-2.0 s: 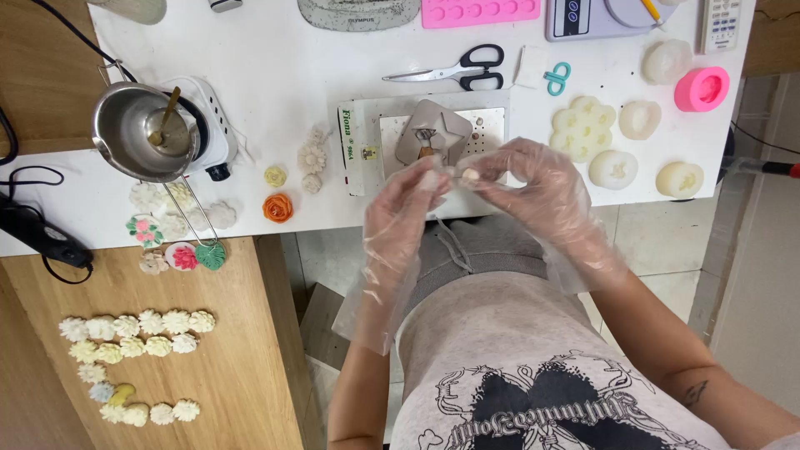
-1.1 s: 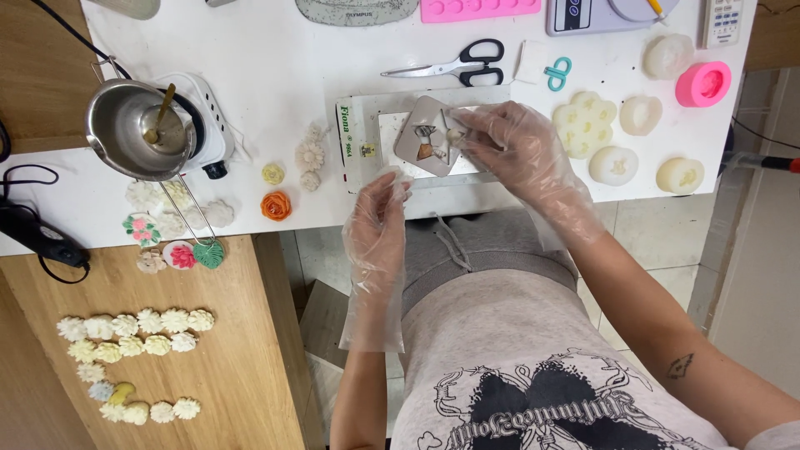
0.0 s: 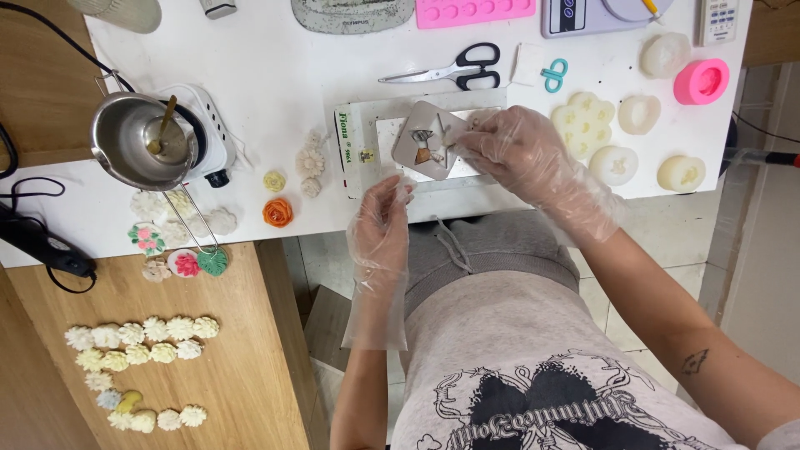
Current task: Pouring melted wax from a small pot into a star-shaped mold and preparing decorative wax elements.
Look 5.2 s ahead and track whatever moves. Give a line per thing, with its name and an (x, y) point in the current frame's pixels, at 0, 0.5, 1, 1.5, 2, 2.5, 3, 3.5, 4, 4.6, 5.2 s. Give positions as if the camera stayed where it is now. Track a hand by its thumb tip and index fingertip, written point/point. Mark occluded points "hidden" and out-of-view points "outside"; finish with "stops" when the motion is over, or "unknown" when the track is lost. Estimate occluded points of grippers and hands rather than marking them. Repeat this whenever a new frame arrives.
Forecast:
star-shaped metal mold: (429, 140) (429, 140) (430, 141) (431, 143) (432, 146) (432, 154) (432, 156) (432, 154) (433, 148) (429, 154) (433, 148)
thin white stick tool: hidden (473, 139) (510, 127) (494, 124) (491, 115) (455, 134) (455, 133) (499, 113) (472, 135) (473, 128) (474, 122)
left hand: (401, 201)/(398, 179) (410, 194)/(394, 171) (459, 165)/(398, 125) (441, 179)/(403, 118) (439, 181)/(405, 124) (438, 186)/(409, 127) (439, 184)/(410, 125) (439, 184)/(409, 124) (439, 182)/(416, 131) stops
right hand: (461, 152)/(462, 137) (465, 160)/(462, 138) (497, 126)/(500, 104) (485, 134)/(479, 117) (476, 123)/(477, 111) (452, 152)/(443, 133) (446, 145)/(448, 136) (470, 124)/(476, 111) (458, 141)/(464, 126) (446, 138)/(465, 131) (464, 135)/(469, 131)

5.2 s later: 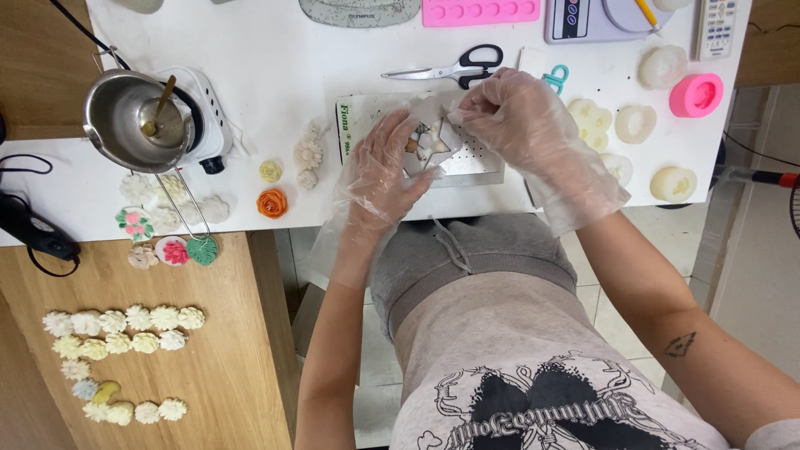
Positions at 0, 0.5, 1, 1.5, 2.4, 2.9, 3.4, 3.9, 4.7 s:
gold spoon: (159, 109) (159, 109) (159, 109) (159, 109) (159, 109) (159, 109) (108, 140) (99, 119) (94, 114)
thin white stick tool: (470, 115) (466, 120) (463, 125) (501, 126) (533, 59) stops
right hand: (460, 122)/(465, 119) (438, 136)/(448, 124) (457, 133)/(463, 127) (487, 139)/(496, 126) (242, 93)/(240, 48) (183, 98)/(205, 75) (88, 116)/(99, 122) (61, 86)/(98, 96) (73, 79)/(96, 84)

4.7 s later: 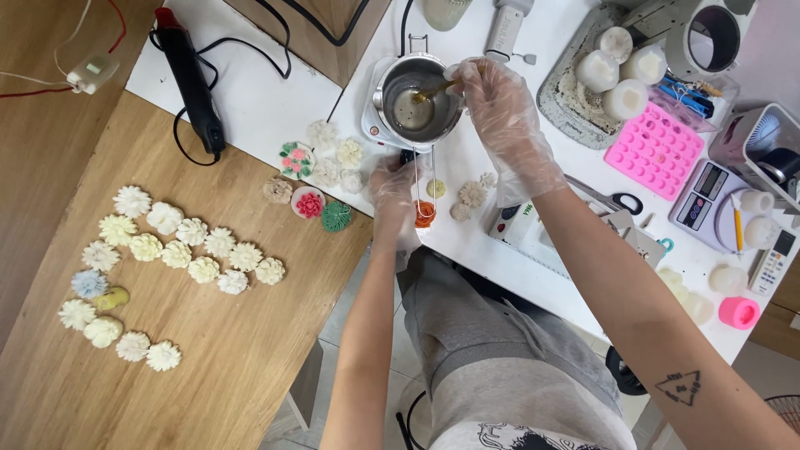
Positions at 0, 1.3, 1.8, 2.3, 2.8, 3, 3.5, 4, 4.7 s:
small steel melting pot with wire handle: (419, 101) (419, 101) (422, 101) (495, 143) (582, 209) (593, 230) (598, 250) (584, 247) (587, 239)
gold spoon: (432, 91) (435, 96) (441, 102) (559, 181) (673, 248) (681, 260) (711, 279) (684, 257) (672, 250)
left hand: (411, 162)/(410, 155) (417, 163)/(433, 167) (415, 167)/(425, 182) (471, 220)/(477, 239) (555, 280)/(564, 305) (568, 300)/(572, 322) (583, 323)/(584, 341) (575, 316)/(566, 332) (577, 306)/(564, 316)
right hand: (465, 69)/(455, 76) (463, 64)/(453, 80) (478, 71)/(461, 82) (612, 147)/(578, 160) (705, 228)/(675, 223) (719, 235)/(685, 241) (747, 262)/(711, 257) (722, 241)/(686, 240) (709, 237)/(677, 236)

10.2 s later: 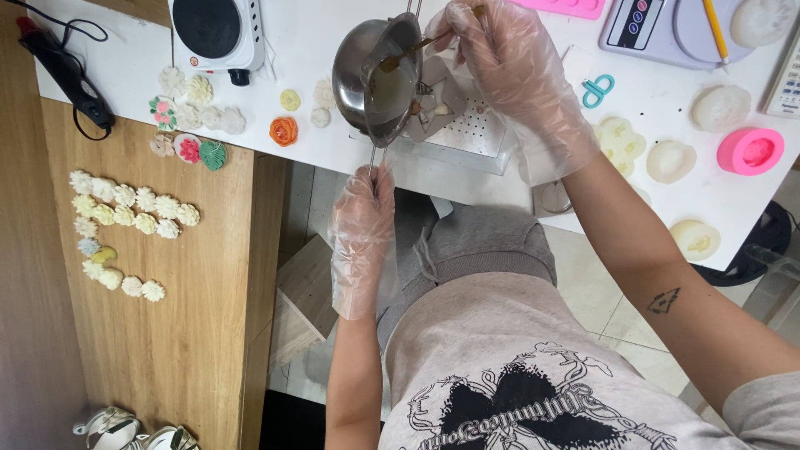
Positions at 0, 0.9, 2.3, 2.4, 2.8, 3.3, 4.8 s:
small steel melting pot with wire handle: (378, 79) (369, 75) (390, 90) (392, 90) (395, 88) stops
gold spoon: (410, 51) (407, 50) (424, 68) (424, 69) (427, 68) stops
right hand: (453, 14)/(441, 25) (452, 15)/(439, 32) (467, 30)/(453, 48) (469, 32)/(455, 47) stops

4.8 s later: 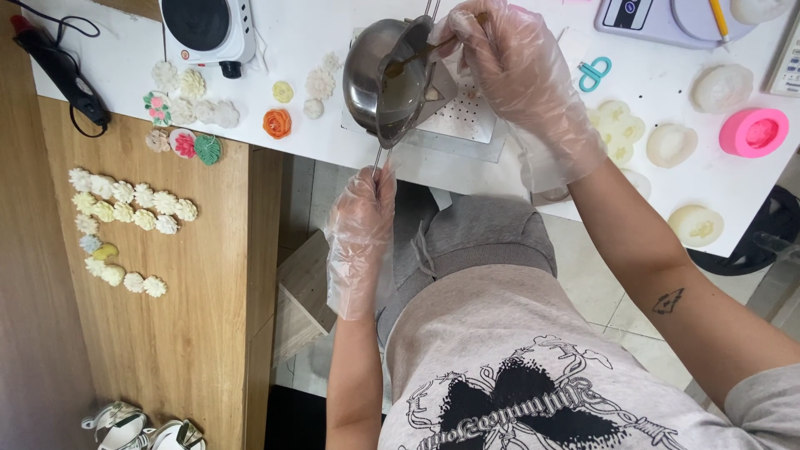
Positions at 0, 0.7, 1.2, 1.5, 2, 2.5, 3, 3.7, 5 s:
small steel melting pot with wire handle: (389, 80) (373, 72) (357, 61) (359, 63) (359, 71) (363, 73) (366, 72) stops
gold spoon: (418, 56) (413, 52) (401, 43) (402, 49) stops
left hand: (387, 172)/(379, 183) (372, 168)/(367, 192) (357, 155)/(349, 180) (361, 154)/(350, 184) (361, 163)/(353, 175) stops
right hand: (455, 20)/(445, 32) (450, 8)/(439, 33) outside/(426, 10) (436, 10)/(430, 27) (424, 15)/(418, 36) (427, 15)/(423, 37) stops

